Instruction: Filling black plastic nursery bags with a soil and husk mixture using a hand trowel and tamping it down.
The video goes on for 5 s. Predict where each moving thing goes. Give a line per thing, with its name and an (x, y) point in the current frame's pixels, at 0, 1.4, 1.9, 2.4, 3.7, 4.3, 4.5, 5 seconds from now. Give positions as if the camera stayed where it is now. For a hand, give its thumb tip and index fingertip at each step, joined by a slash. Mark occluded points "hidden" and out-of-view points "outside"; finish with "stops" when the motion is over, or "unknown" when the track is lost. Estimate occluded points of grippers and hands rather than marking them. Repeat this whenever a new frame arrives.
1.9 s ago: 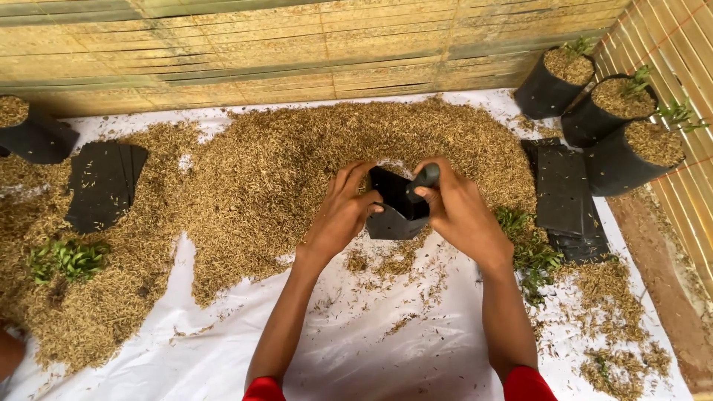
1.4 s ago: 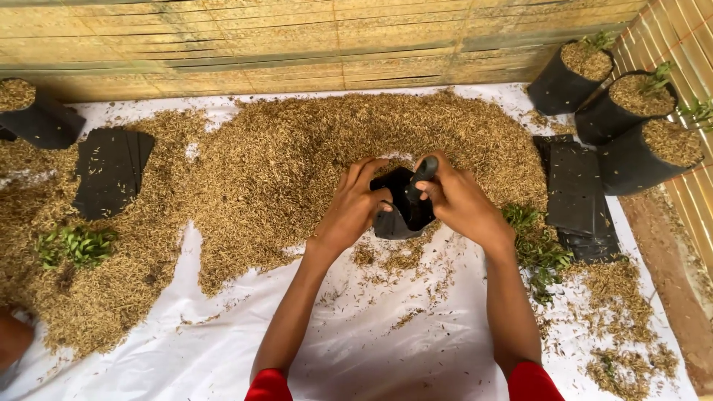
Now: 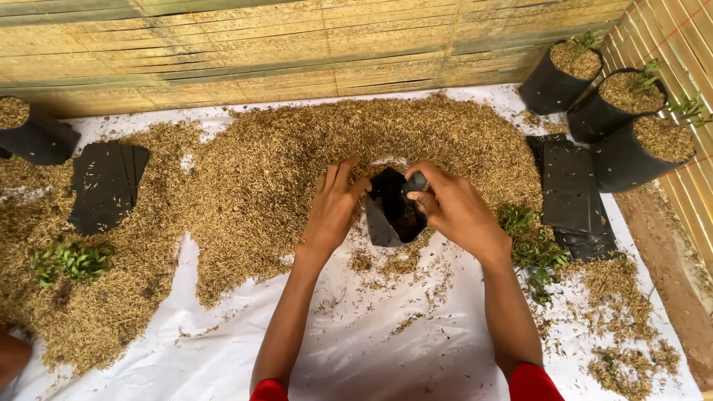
black hand trowel: (410, 195) (402, 203) (407, 196) (417, 191) (419, 198) (425, 192) stops
left hand: (343, 201)/(366, 190) (345, 209)/(370, 202) (347, 212)/(370, 198) (366, 240)/(383, 232) (370, 237)/(375, 231) (424, 233)/(421, 227) stops
right hand: (424, 198)/(404, 177) (414, 210)/(392, 192) (425, 204)/(405, 180) (431, 196)/(408, 168) (434, 210)/(415, 187) (434, 201)/(421, 182) (433, 197)/(425, 176) (438, 203)/(422, 180)

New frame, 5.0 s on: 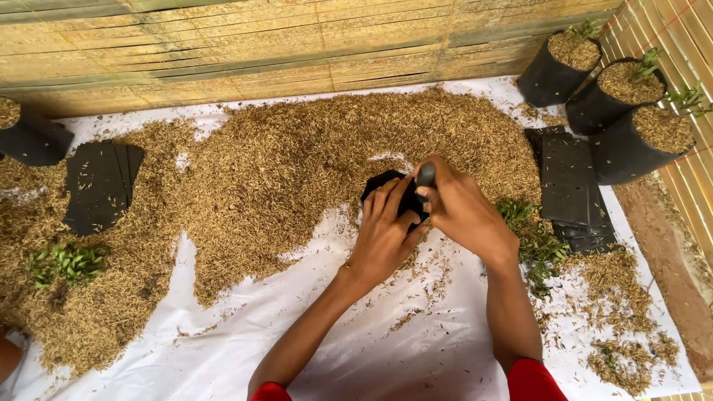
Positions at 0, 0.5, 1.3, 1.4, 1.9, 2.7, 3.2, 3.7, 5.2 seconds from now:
black hand trowel: (423, 185) (418, 188) (399, 183) (398, 183) (395, 183) (407, 188) (434, 170) (449, 152) (448, 161)
left hand: (422, 227)/(416, 221) (369, 202)/(369, 187) (361, 200)/(365, 190) (362, 199)/(366, 190) (361, 200)/(364, 191) (360, 193)/(361, 188) (339, 174)/(340, 168) (334, 226)/(338, 223) (352, 171)/(364, 166)
right hand: (435, 197)/(418, 174) (434, 193)/(418, 172) (419, 186)/(404, 165) (416, 185)/(401, 165) (407, 190)/(400, 166) (417, 185)/(417, 159) (448, 159)/(455, 139) (481, 134)/(487, 125) (492, 144)/(483, 135)

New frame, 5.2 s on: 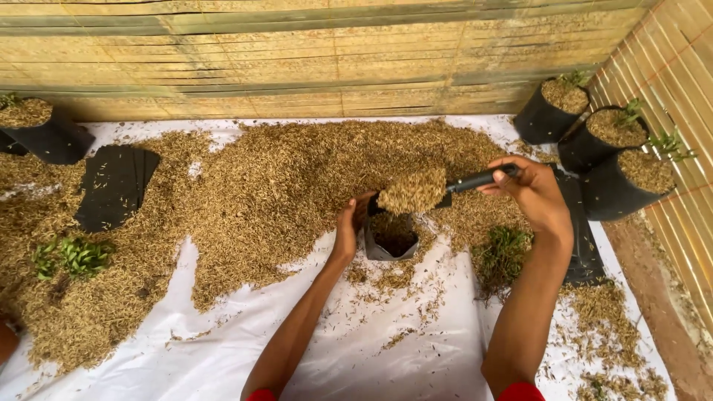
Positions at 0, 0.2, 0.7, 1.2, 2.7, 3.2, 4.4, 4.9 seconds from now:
black hand trowel: (451, 187) (450, 196) (448, 197) (448, 197) (455, 191) (451, 194) (410, 209) (403, 205)
left hand: (362, 189)/(373, 187) (361, 190)/(365, 196) (371, 196)/(380, 206) (370, 198)/(384, 214) (366, 204)/(376, 221) (366, 201)/(380, 224) (359, 203)/(386, 192) (351, 211)/(368, 194)
right hand: (493, 175)/(484, 166) (495, 179)/(486, 171) (490, 182)/(481, 173) (490, 184)/(480, 172) (502, 173)/(497, 163) (495, 173)/(493, 162) (414, 212)/(415, 207) (406, 203)/(409, 200)

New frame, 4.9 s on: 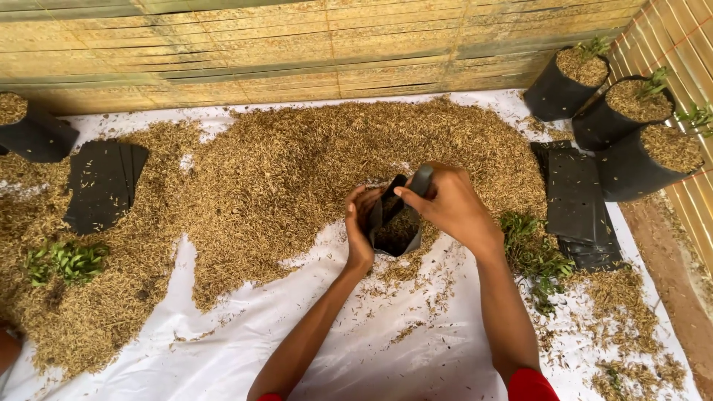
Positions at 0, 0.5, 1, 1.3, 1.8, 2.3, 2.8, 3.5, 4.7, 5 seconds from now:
black hand trowel: (405, 195) (410, 186) (405, 196) (406, 192) (405, 204) (407, 207) (417, 205) (421, 214) (424, 192) (419, 194)
left hand: (350, 202)/(367, 183) (358, 201)/(372, 182) (361, 202)/(376, 181) (357, 202)/(373, 183) (362, 190)/(370, 163) (369, 240)/(381, 239) (370, 190)/(373, 172) (373, 193)/(386, 195) (376, 199)/(389, 215) (375, 200)/(387, 218)
right hand: (408, 193)/(412, 190) (416, 193)/(414, 182) (411, 198)/(407, 188) (413, 195)/(406, 182) (413, 206)/(404, 192) (413, 212)/(408, 199) (421, 206)/(416, 195) (422, 214)/(416, 203) (427, 188)/(425, 174) (422, 191)/(421, 172)

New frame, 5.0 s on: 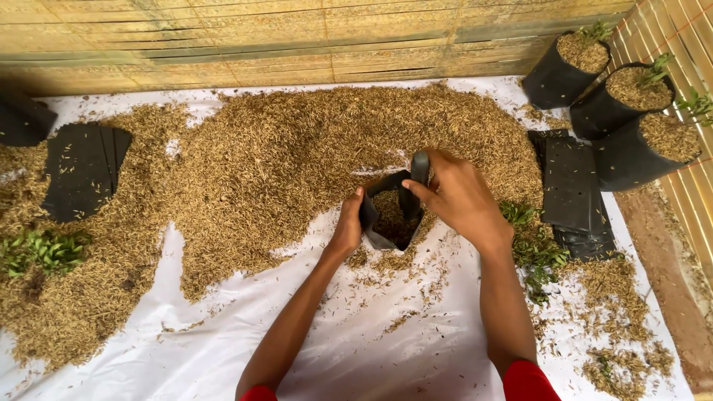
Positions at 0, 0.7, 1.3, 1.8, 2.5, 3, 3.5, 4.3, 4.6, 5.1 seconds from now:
black hand trowel: (414, 185) (412, 183) (413, 176) (410, 177) (399, 187) (396, 188) (392, 196) (399, 198) stops
left hand: (368, 190)/(381, 208) (374, 185)/(398, 176) (372, 187)/(397, 177) (371, 187)/(391, 180) (371, 184)/(391, 181) (371, 186)/(387, 182) (377, 181)/(388, 181) stops
right hand: (418, 182)/(416, 161) (413, 182)/(416, 165) (415, 178)/(417, 162) (413, 175)/(412, 162) (405, 190)/(400, 174) (403, 192)/(400, 172) (394, 199)/(394, 180) (402, 200)/(405, 180) (400, 195)/(401, 174) (400, 197)/(399, 175)

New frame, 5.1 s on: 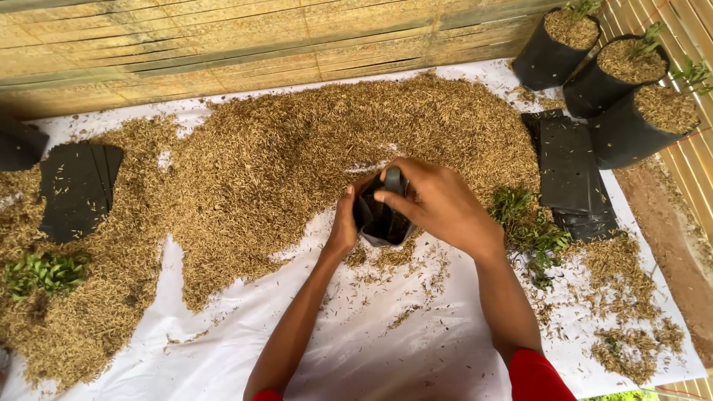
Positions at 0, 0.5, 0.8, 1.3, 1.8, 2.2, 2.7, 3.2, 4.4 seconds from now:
black hand trowel: (389, 195) (386, 190) (392, 178) (388, 191) (384, 188) (386, 186) (397, 176) (406, 178) (411, 184)
right hand: (389, 193)/(387, 172) (385, 192)/(389, 172) (391, 172)/(395, 156) (394, 198)/(387, 183) (384, 190)/(377, 173) (386, 188)/(380, 172) (398, 175)/(395, 156) (401, 172)/(402, 156) (410, 177)/(408, 150)

